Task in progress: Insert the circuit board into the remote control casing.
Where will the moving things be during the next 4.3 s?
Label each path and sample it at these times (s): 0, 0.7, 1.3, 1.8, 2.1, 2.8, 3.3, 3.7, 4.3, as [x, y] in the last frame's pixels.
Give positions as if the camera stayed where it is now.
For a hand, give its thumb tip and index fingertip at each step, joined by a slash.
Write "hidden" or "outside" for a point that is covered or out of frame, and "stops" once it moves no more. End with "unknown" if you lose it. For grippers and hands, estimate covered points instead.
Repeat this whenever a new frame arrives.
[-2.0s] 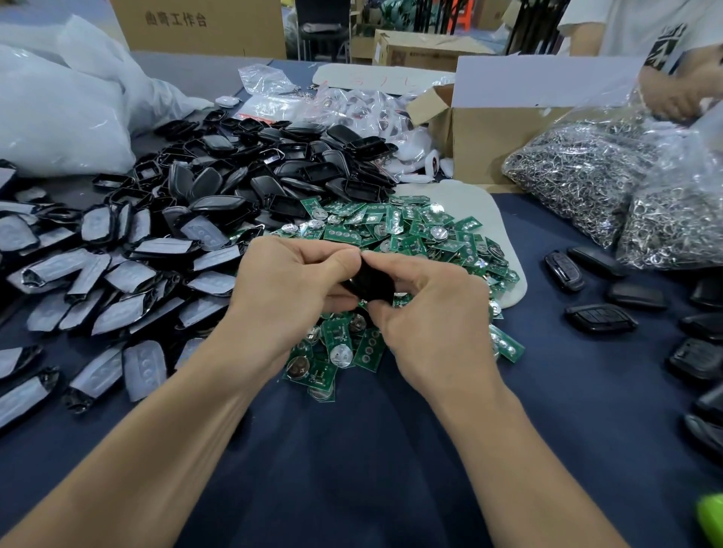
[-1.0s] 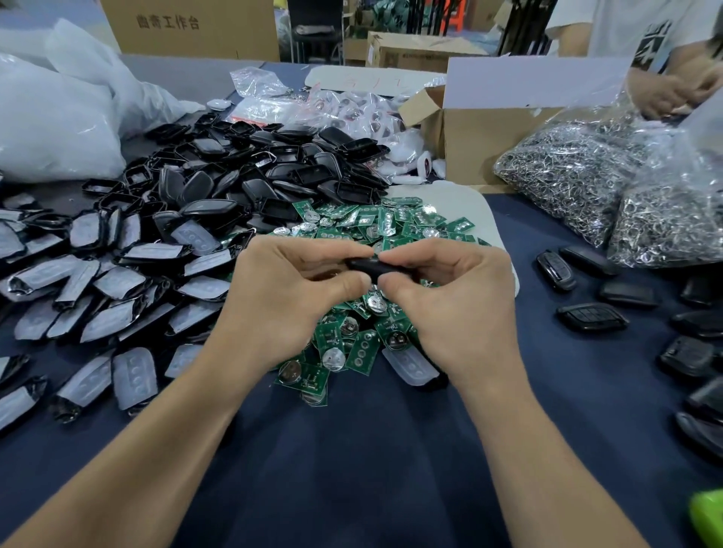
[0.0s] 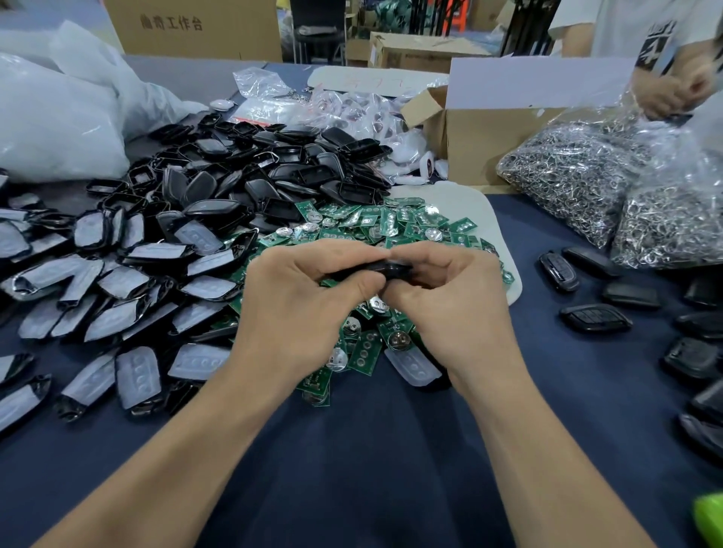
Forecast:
assembled black remote key fob: [375, 270] [358, 274] [357, 267] [357, 267] [365, 270] [363, 271] [355, 266] [375, 254] [512, 212]
left hand: [380, 275]/[389, 242] [380, 273]/[394, 249] [374, 262]/[384, 237] [372, 265]/[377, 241] [377, 285]/[374, 247] [375, 273]/[388, 251] [375, 266]/[371, 235] [369, 273]/[359, 215] [346, 251]/[347, 229]
right hand: [381, 287]/[374, 256] [378, 283]/[381, 263] [374, 275]/[385, 266] [379, 284]/[386, 269] [386, 288]/[383, 266] [378, 284]/[390, 273] [375, 273]/[383, 273] [375, 263]/[358, 282] [497, 227]/[475, 228]

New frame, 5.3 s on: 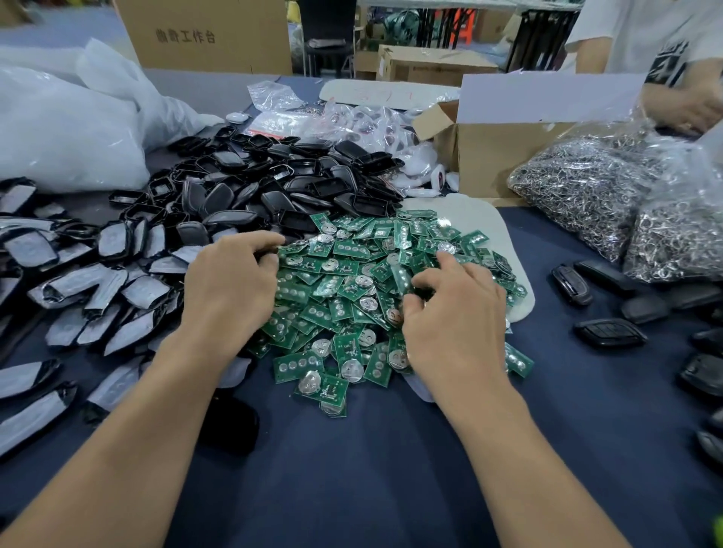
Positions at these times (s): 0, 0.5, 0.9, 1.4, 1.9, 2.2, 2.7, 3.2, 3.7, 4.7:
black remote casing half: hidden [342, 301] [351, 297] [361, 297] [349, 270] [371, 285] [372, 275] [384, 269] [381, 284] [378, 288]
green circuit board with coin battery: [416, 292] [426, 272] [411, 277] [410, 274] [405, 265] [403, 268] [418, 264] [412, 264] [389, 284] [407, 265]
left hand: [269, 248]/[284, 233] [327, 269]/[341, 211] [305, 276]/[309, 207] [352, 276]/[361, 249] [352, 259]/[373, 256] [383, 277]/[399, 272] [350, 275]/[370, 271] [360, 285]/[373, 264] [355, 290]/[376, 272] [361, 294]/[376, 283]
right hand: [413, 292]/[410, 283] [442, 261]/[418, 268] [399, 278]/[400, 271] [410, 270]/[411, 269] [399, 270]/[399, 253] [398, 280]/[403, 258] [423, 270]/[423, 266] [420, 261]/[432, 256] [397, 279]/[412, 278] [413, 271]/[433, 267]

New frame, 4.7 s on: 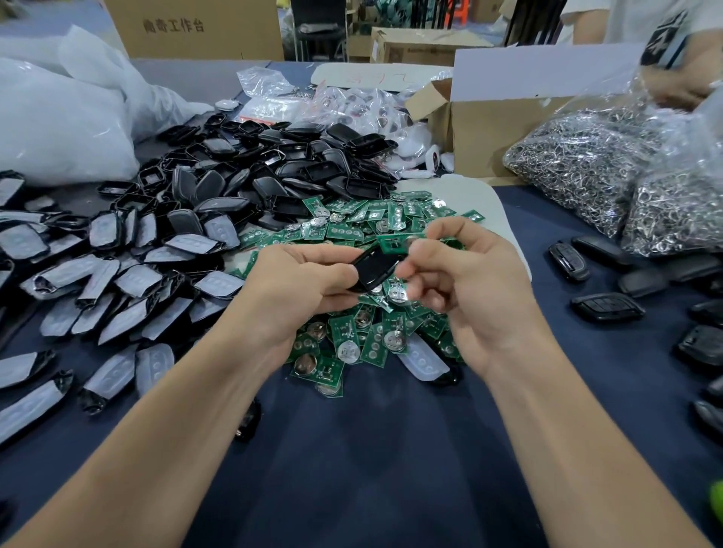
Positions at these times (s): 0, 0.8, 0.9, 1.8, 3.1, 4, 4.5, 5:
black remote casing half: [373, 269] [374, 275] [373, 274] [381, 265] [226, 219] [341, 260] [344, 259] [357, 264]
green circuit board with coin battery: [400, 244] [379, 278] [378, 276] [379, 272] [223, 214] [342, 253] [345, 253] [359, 258]
black casing half with grey button pad: hidden hidden hidden hidden [274, 263] [379, 262] [385, 273] [385, 282]
left hand: [355, 276]/[370, 263] [356, 284]/[375, 263] [355, 283]/[374, 262] [367, 277]/[371, 242] [226, 221]/[225, 208] [352, 263]/[355, 255] [354, 262]/[363, 257] [364, 271]/[376, 258]
right hand: [407, 250]/[427, 244] [389, 264]/[383, 259] [391, 263]/[386, 257] [380, 251]/[400, 245] [299, 273]/[285, 260] [400, 261]/[402, 253] [375, 260]/[377, 269] [372, 285]/[383, 273]

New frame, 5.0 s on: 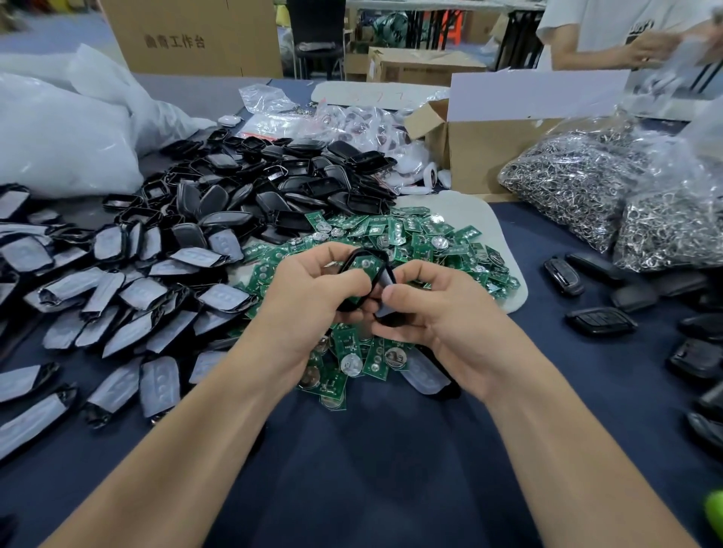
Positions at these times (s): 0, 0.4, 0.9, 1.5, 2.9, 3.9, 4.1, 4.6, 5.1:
black remote casing half: [360, 278] [335, 265] [335, 274] [335, 275] [360, 280] [361, 262] [360, 261] [362, 266] [368, 266]
green circuit board with coin battery: [363, 272] [336, 259] [336, 271] [337, 274] [363, 277] [362, 260] [363, 260] [363, 264] [370, 265]
black casing half with grey button pad: [387, 296] [393, 285] [397, 283] [403, 284] [387, 281] [394, 265] [393, 265] [394, 268] [387, 263]
left hand: [367, 285]/[379, 273] [342, 266]/[346, 258] [342, 277]/[343, 271] [346, 280]/[346, 273] [372, 280]/[382, 278] [357, 287]/[372, 272] [358, 285]/[371, 272] [357, 289]/[371, 276] [368, 291]/[378, 272]
right hand: [374, 299]/[386, 287] [397, 288]/[392, 285] [381, 277]/[383, 282] [392, 273]/[382, 275] [390, 291]/[373, 266] [398, 277]/[390, 249] [396, 278]/[389, 250] [398, 279]/[390, 252] [386, 282]/[386, 251]

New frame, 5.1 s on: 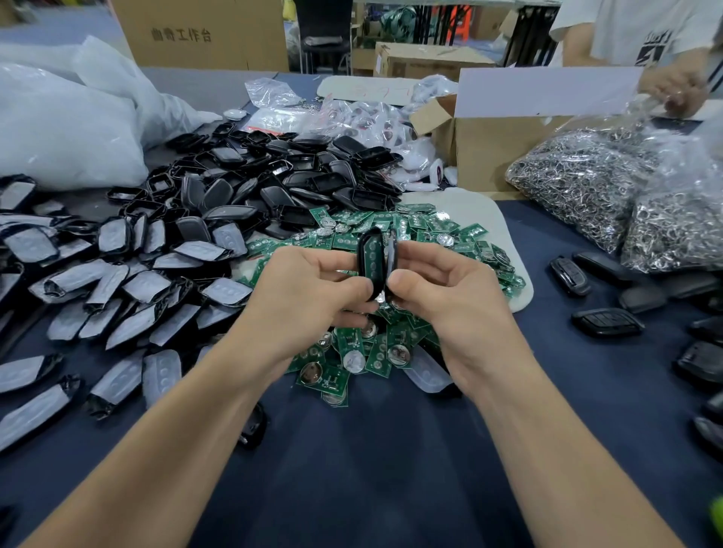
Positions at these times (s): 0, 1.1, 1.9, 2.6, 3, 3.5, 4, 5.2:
black remote casing half: [372, 262] [383, 269] [377, 265] [376, 288] [379, 278] [380, 268] [392, 277] [377, 268]
black casing half with grey button pad: [391, 260] [387, 269] [381, 265] [379, 288] [382, 278] [381, 269] [393, 277] [378, 269]
left hand: [371, 288]/[381, 269] [365, 284]/[377, 236] [377, 284]/[377, 241] [360, 266]/[386, 256] [370, 271]/[385, 257] [362, 261]/[378, 246] [381, 276]/[395, 252] [395, 269]/[402, 237]
right hand: [389, 279]/[389, 248] [378, 289]/[382, 240] [372, 294]/[378, 244] [374, 280]/[371, 263] [385, 281]/[387, 261] [389, 275]/[390, 254] [394, 275]/[391, 255] [397, 275]/[401, 252]

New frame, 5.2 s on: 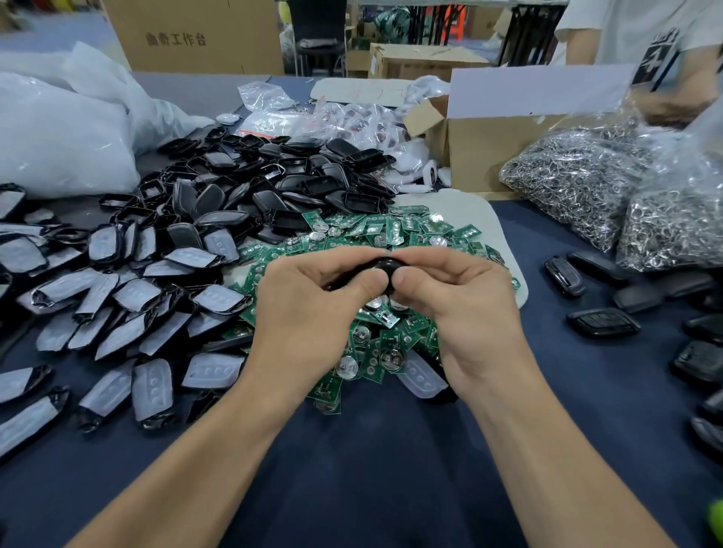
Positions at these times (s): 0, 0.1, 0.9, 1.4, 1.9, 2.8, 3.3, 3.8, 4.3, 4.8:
black remote casing half: [368, 273] [369, 275] [372, 274] [372, 274] [364, 282] [398, 271] [394, 276] [401, 264] [630, 223] hidden
black casing half with grey button pad: [369, 275] [370, 276] [372, 275] [372, 274] [364, 282] [398, 268] [394, 274] [401, 262] [632, 223] hidden
left hand: [387, 275]/[393, 242] [382, 274]/[390, 246] [375, 279]/[382, 249] [386, 280]/[398, 251] [377, 282]/[389, 263] [397, 279]/[400, 237] [388, 281]/[394, 265] [396, 276]/[390, 265] [329, 249]/[331, 230] [235, 258]/[222, 215]
right hand: [389, 280]/[392, 258] [387, 283]/[390, 263] [394, 279]/[402, 264] [384, 284]/[391, 264] [376, 289]/[385, 273] [381, 294]/[391, 264] [390, 294]/[401, 268] [385, 288]/[391, 251] [570, 225]/[572, 204] [382, 297]/[375, 261]

